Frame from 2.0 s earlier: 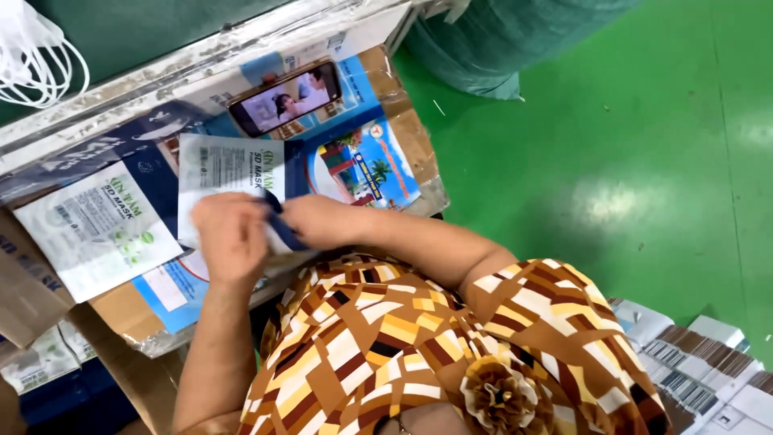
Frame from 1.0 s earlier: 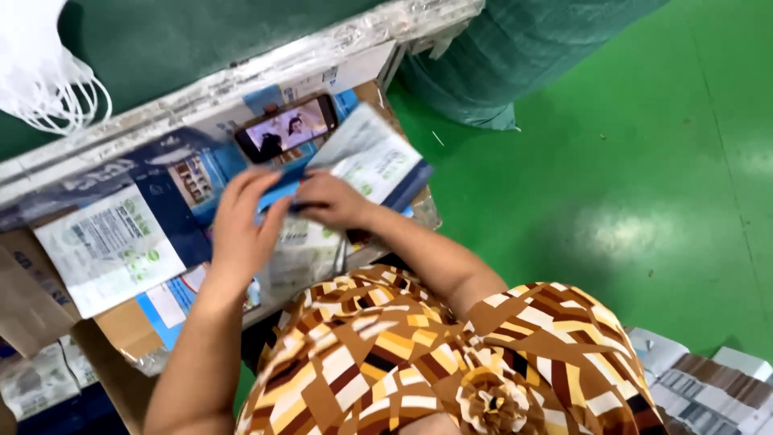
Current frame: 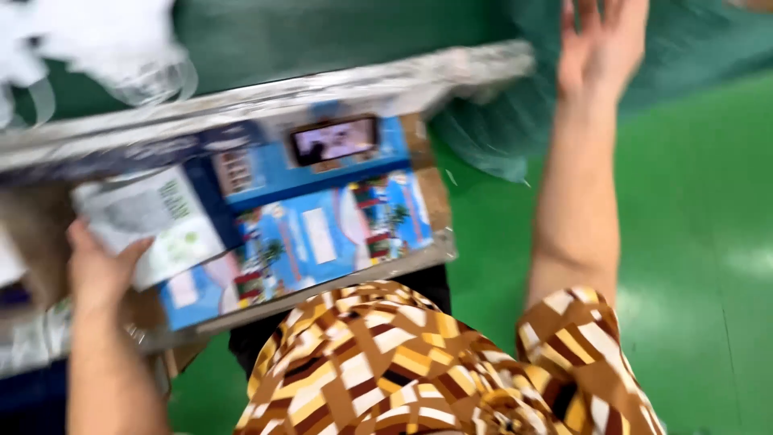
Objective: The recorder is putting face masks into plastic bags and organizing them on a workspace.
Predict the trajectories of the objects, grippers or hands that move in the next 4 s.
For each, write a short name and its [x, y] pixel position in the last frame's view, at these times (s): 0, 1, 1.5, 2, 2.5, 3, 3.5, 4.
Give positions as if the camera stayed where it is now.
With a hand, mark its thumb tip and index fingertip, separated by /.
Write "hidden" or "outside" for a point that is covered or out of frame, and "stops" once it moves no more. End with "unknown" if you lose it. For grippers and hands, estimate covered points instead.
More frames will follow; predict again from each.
white and navy mask bag: [157, 220] [32, 284] [32, 284] [32, 284] [89, 248] [151, 234] [244, 279] [305, 281]
bunch of white face masks: [115, 36] [115, 51] [282, 197] [306, 226] [311, 201] [319, 209] [294, 220] hidden
left hand: [149, 239]/[89, 222] [143, 62]/[105, 44] [261, 228]/[231, 185] [279, 244]/[266, 196] [214, 209]/[202, 205] [273, 232]/[264, 236] [254, 215]/[252, 217] [288, 236]/[285, 227]

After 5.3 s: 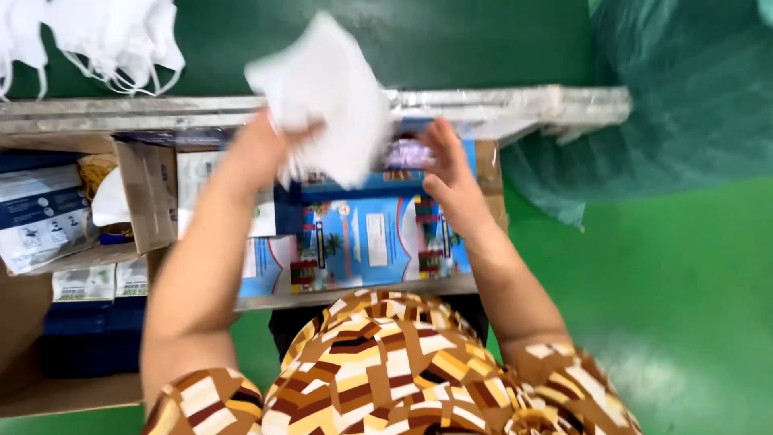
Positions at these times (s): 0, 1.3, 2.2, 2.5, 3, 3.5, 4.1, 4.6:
white and navy mask bag: [205, 193] [232, 190] [324, 255] [341, 264] [344, 258] [350, 262] [633, 71] hidden
bunch of white face masks: [326, 103] [363, 215] [347, 226] hidden hidden hidden hidden hidden
bunch of white face masks: [118, 34] [118, 34] [118, 34] [118, 34] [118, 34] [118, 34] [118, 34] [274, 63]
left hand: [321, 126]/[321, 103] [281, 187]/[272, 179] [340, 210]/[327, 189] [355, 228]/[349, 224] [349, 238]/[344, 227] [352, 242]/[349, 233] unknown
right hand: [418, 178]/[430, 131] [389, 222]/[384, 206] [354, 251]/[351, 239] [360, 257]/[357, 249] [368, 244]/[358, 231] [369, 242]/[373, 235] [658, 95]/[640, 86] [454, 183]/[448, 177]

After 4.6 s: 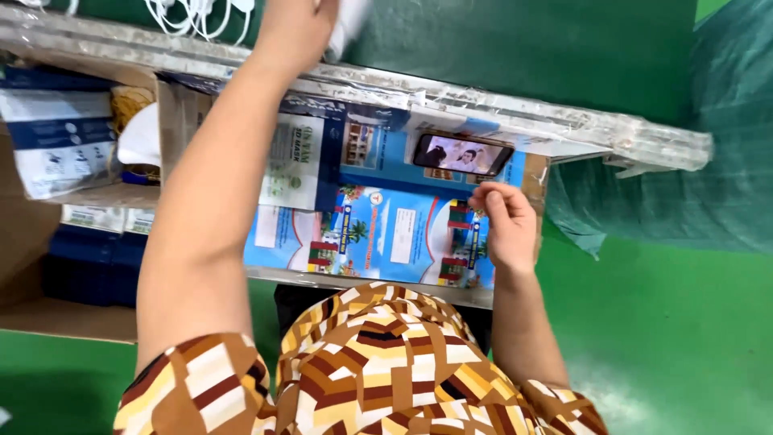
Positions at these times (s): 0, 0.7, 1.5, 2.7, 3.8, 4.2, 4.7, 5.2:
white and navy mask bag: [294, 161] [294, 161] [268, 149] [386, 231] [616, 129] hidden hidden hidden
bunch of white face masks: [347, 24] [397, 204] [443, 191] [399, 205] hidden hidden hidden hidden
bunch of white face masks: [199, 14] [199, 14] [199, 14] [199, 14] [199, 14] outside [405, 199] [405, 203]
left hand: outside [377, 219]/[392, 177] [328, 162]/[326, 151] [380, 192]/[377, 186] [366, 110]/[353, 61] [307, 2]/outside [390, 233]/[390, 153] [391, 210]/[406, 168]
right hand: [497, 190]/[493, 183] [389, 215]/[394, 185] [448, 201]/[448, 197] [392, 234]/[386, 218] [645, 176]/[624, 157] [564, 196]/[564, 177] [408, 227]/[429, 176] [387, 225]/[396, 191]

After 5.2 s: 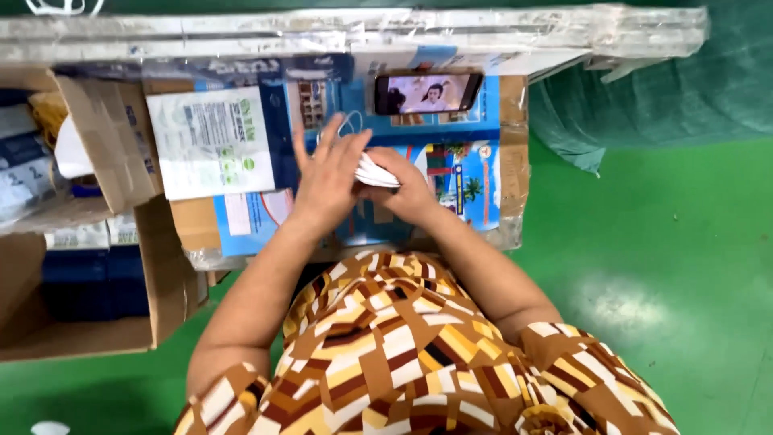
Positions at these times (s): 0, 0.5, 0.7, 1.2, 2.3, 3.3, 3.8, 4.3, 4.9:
white and navy mask bag: [220, 141] [203, 145] [207, 148] [288, 155] [354, 224] hidden hidden hidden hidden
bunch of white face masks: [374, 172] [512, 234] [391, 151] [353, 176] hidden hidden hidden hidden hidden
bunch of white face masks: [63, 6] [63, 6] [63, 6] [63, 6] [63, 6] outside [333, 127] [357, 180] [358, 183]
left hand: [363, 181]/[366, 133] [279, 155]/[262, 131] [282, 150]/[266, 132] [320, 179]/[313, 183] [347, 187]/[344, 179] outside [307, 165]/[320, 136] [349, 209]/[336, 137] [344, 206]/[350, 148]
right hand: [363, 198]/[363, 159] [419, 202]/[405, 188] [398, 162]/[396, 147] [354, 178]/[355, 156] [374, 197]/[374, 168] [713, 74]/[713, 42] [386, 175]/[408, 88] [376, 186]/[373, 154] [359, 199]/[387, 138]

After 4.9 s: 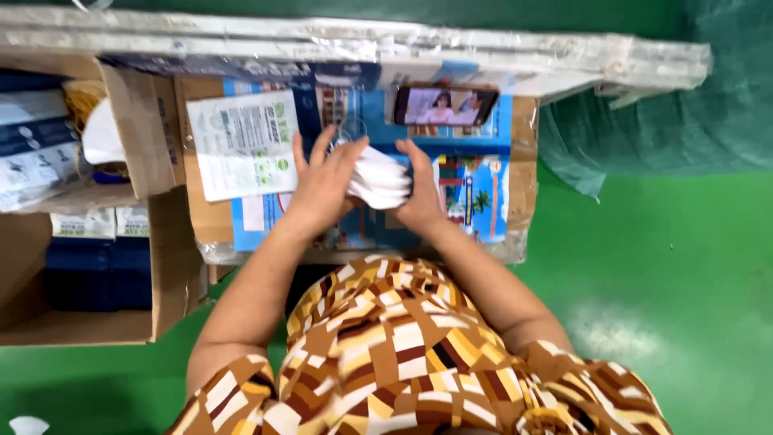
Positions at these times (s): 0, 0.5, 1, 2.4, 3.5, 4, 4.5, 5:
white and navy mask bag: [251, 144] [251, 144] [254, 130] [338, 207] [349, 215] [622, 28] hidden hidden
bunch of white face masks: [378, 176] [394, 182] [389, 193] [369, 174] hidden hidden hidden hidden
left hand: [356, 201]/[367, 145] [361, 188]/[365, 148] [319, 154]/[304, 131] [349, 164]/[342, 153] [353, 188]/[347, 186] [261, 84]/[241, 57] outside [347, 194]/[325, 131]
right hand: [371, 196]/[404, 137] [405, 183]/[397, 160] [405, 195]/[394, 174] [366, 205]/[362, 194] [376, 195]/[380, 186] [687, 68]/[664, 44] [520, 158]/[515, 149] [394, 188]/[398, 165]

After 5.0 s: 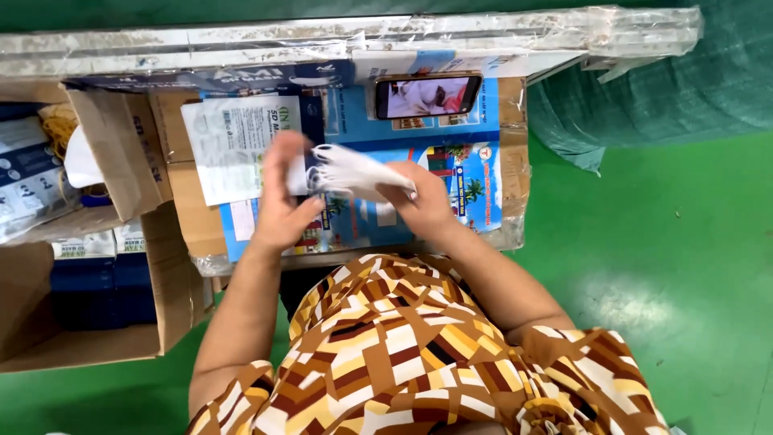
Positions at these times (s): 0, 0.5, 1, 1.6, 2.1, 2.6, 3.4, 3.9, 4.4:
white and navy mask bag: [245, 147] [245, 147] [245, 147] [245, 148] [295, 148] [336, 192] [345, 225] [346, 220] hidden
bunch of white face masks: [360, 173] [360, 182] [372, 200] [382, 176] [352, 193] [364, 181] hidden hidden hidden
left hand: [332, 203]/[303, 142] [353, 203]/[354, 165] [365, 212]/[367, 176] [314, 161]/[297, 141] [341, 192]/[332, 181] [342, 171]/[332, 158] [348, 202]/[345, 189] [342, 197]/[339, 190] outside/[95, 11]
right hand: [381, 191]/[382, 168] [367, 208]/[373, 169] [375, 214]/[363, 195] [396, 193]/[389, 167] [366, 193]/[369, 170] [362, 210]/[354, 198] [370, 206]/[364, 182] [376, 206]/[386, 199] [645, 80]/[640, 59]

